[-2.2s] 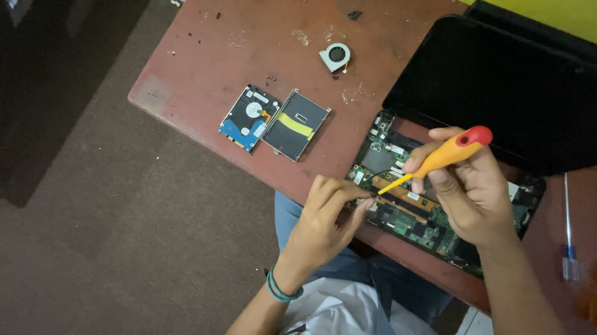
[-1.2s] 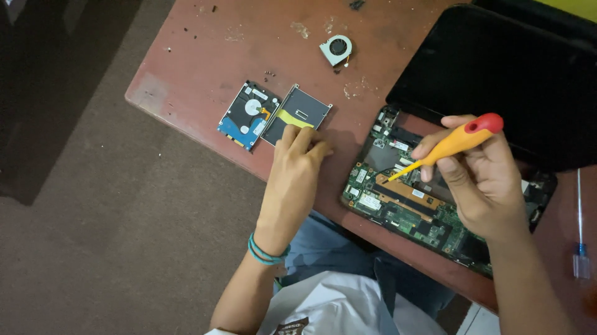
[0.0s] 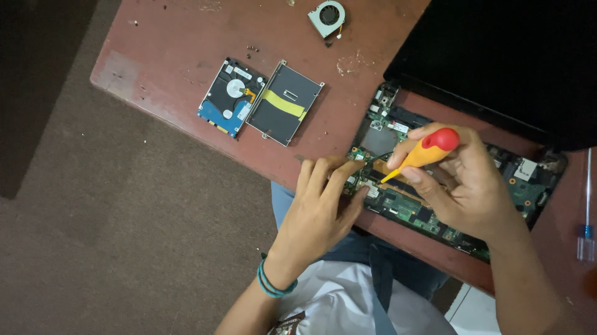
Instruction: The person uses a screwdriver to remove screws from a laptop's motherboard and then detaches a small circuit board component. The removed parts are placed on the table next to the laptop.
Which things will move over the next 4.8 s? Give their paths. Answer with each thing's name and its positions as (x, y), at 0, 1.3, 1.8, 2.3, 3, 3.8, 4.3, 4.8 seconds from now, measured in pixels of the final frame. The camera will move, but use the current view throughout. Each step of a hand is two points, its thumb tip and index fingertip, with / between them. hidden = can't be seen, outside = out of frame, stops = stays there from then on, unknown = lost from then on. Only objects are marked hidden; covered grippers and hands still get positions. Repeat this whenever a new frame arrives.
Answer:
yellow screwdriver with red cap: (424, 154) (423, 154) (419, 153) (412, 156) (416, 153) (408, 186) (394, 214) (411, 198)
left hand: (366, 187)/(359, 165) (367, 187)/(359, 165) (371, 187)/(374, 166) (385, 184)/(388, 173) (388, 184)/(389, 173) (386, 194)/(391, 148) (438, 238)/(436, 195) (431, 222)/(448, 206)
right hand: (409, 174)/(413, 138) (406, 171)/(402, 138) (406, 174)/(409, 134) (404, 174)/(400, 131) (406, 172)/(402, 129) (408, 198)/(419, 143) (397, 216)/(381, 191) (408, 218)/(389, 186)

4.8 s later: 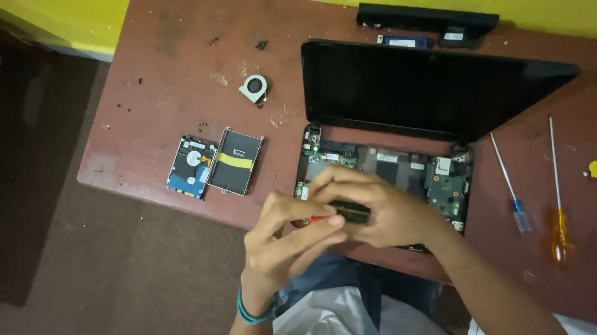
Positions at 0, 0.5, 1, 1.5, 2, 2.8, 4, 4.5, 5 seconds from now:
yellow screwdriver with red cap: (322, 218) (318, 223) (312, 227) (311, 224) (316, 216) (316, 221) (327, 203) (345, 188) (349, 178)
left hand: (343, 233)/(339, 218) (352, 252)/(339, 220) (340, 236)/(302, 217) (328, 232)/(312, 231) (334, 254)/(325, 218) (342, 255)/(315, 224) (316, 223)/(312, 204) (320, 219)/(317, 213) (260, 200)/(259, 191)
right hand: (323, 235)/(310, 212) (326, 234)/(314, 216) (324, 237)/(302, 216) (312, 238)/(295, 219) (322, 222)/(308, 218) (321, 221)/(306, 213) (326, 217)/(304, 195) (342, 203)/(324, 171) (345, 195)/(329, 161)

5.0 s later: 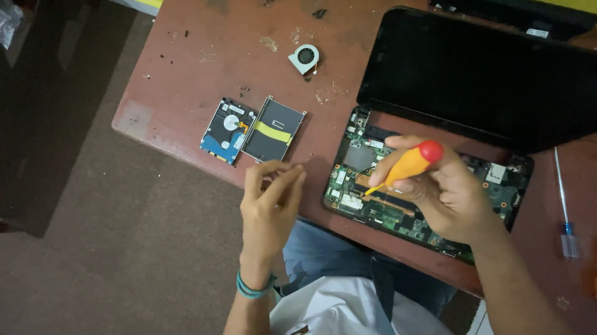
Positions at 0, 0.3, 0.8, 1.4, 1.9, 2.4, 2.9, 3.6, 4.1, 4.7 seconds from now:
yellow screwdriver with red cap: (407, 167) (398, 168) (403, 160) (403, 159) (400, 159) (388, 163) (393, 164) (396, 160) stops
left hand: (299, 175)/(301, 165) (302, 161)/(305, 153) (293, 161)/(303, 148) (352, 195)/(348, 176) (349, 191)/(350, 180) (348, 176)/(354, 167) (339, 164)/(355, 156) (350, 160)/(357, 162) (334, 164)/(361, 161) (333, 159)/(368, 151)
right hand: (399, 184)/(388, 145) (393, 184)/(380, 148) (396, 178)/(385, 141) (387, 170)/(385, 152) (385, 170)/(382, 150) (378, 174)/(374, 143) (391, 179)/(408, 151) (398, 168)/(416, 140) (398, 167)/(403, 137) (395, 168)/(413, 141)

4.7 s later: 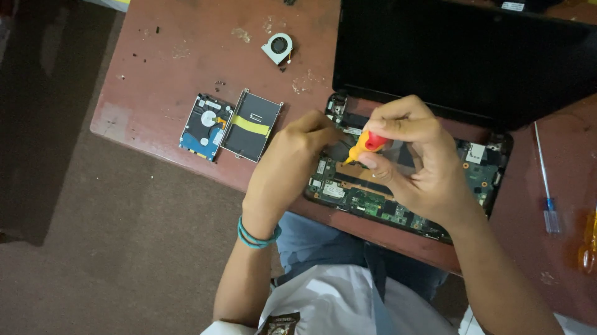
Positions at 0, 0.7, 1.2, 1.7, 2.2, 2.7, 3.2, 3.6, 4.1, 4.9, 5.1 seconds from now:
yellow screwdriver with red cap: (365, 145) (361, 147) (355, 148) (322, 162) (351, 162) (355, 166) (354, 158) (363, 162) (386, 142) (395, 136) (386, 142)
left hand: (309, 149)/(342, 140) (336, 149)/(338, 141) (335, 172)/(334, 135) (341, 168)/(330, 164) (339, 172)/(341, 154) (343, 173)/(343, 171) (339, 171)/(343, 160) (343, 174)/(341, 151) (336, 184)/(329, 167) (248, 158)/(254, 149) (267, 159)/(268, 148)
right hand: (363, 155)/(375, 125) (364, 156)/(373, 127) (348, 157)/(366, 129) (323, 172)/(322, 146) (330, 180)/(324, 148) (333, 182)/(326, 148) (334, 181)/(337, 121) (339, 179)/(340, 141) (365, 164)/(372, 116) (374, 156)/(380, 110) (365, 162)/(372, 118)

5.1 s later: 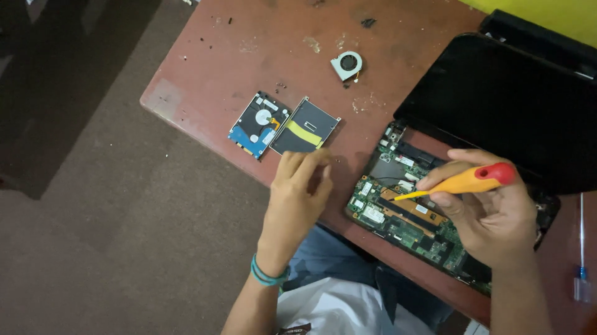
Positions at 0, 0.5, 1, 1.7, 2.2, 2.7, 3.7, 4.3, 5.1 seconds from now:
yellow screwdriver with red cap: (462, 182) (466, 182) (456, 183) (453, 185) (454, 185) (436, 189) (434, 188) (433, 194) (440, 197)
left hand: (325, 169)/(329, 159) (326, 169)/(338, 151) (378, 205)/(378, 194) (385, 206)/(385, 199) (406, 198)/(410, 191) (416, 203)/(425, 172) (410, 190)/(420, 191) (416, 192)/(399, 201) (423, 204)/(418, 185)
right hand: (434, 196)/(452, 156) (436, 197)/(451, 158) (433, 194)/(444, 159) (430, 193)/(443, 161) (430, 197)/(443, 161) (429, 202)/(438, 160) (439, 200)/(439, 164) (413, 213)/(426, 179) (426, 212)/(426, 182)

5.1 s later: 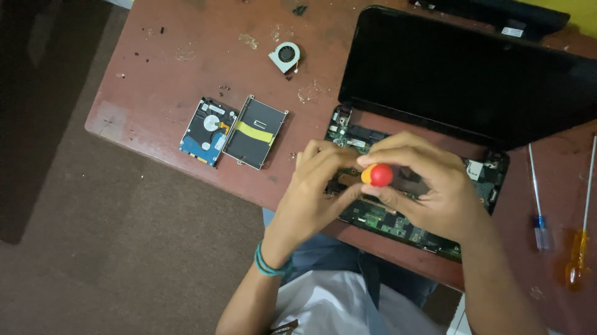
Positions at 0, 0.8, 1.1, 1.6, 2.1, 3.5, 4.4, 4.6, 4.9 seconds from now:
yellow screwdriver with red cap: (375, 175) (409, 165) (419, 164) (406, 166) (417, 161) (390, 192) (373, 203) (367, 205) (376, 209)
left hand: (368, 185)/(360, 167) (359, 187)/(355, 179) (344, 182)/(340, 175) (274, 161)/(285, 150) (264, 163)/(281, 148) (360, 204)/(351, 190) (358, 202)/(365, 195) (357, 201)/(366, 194) (362, 198)/(358, 200)
right hand: (364, 192)/(360, 163) (384, 178)/(386, 152) (396, 177)/(394, 151) (382, 177)/(384, 153) (395, 175)/(393, 149) (372, 205)/(369, 183) (363, 219)/(358, 185) (371, 211)/(358, 197) (362, 223)/(346, 194)

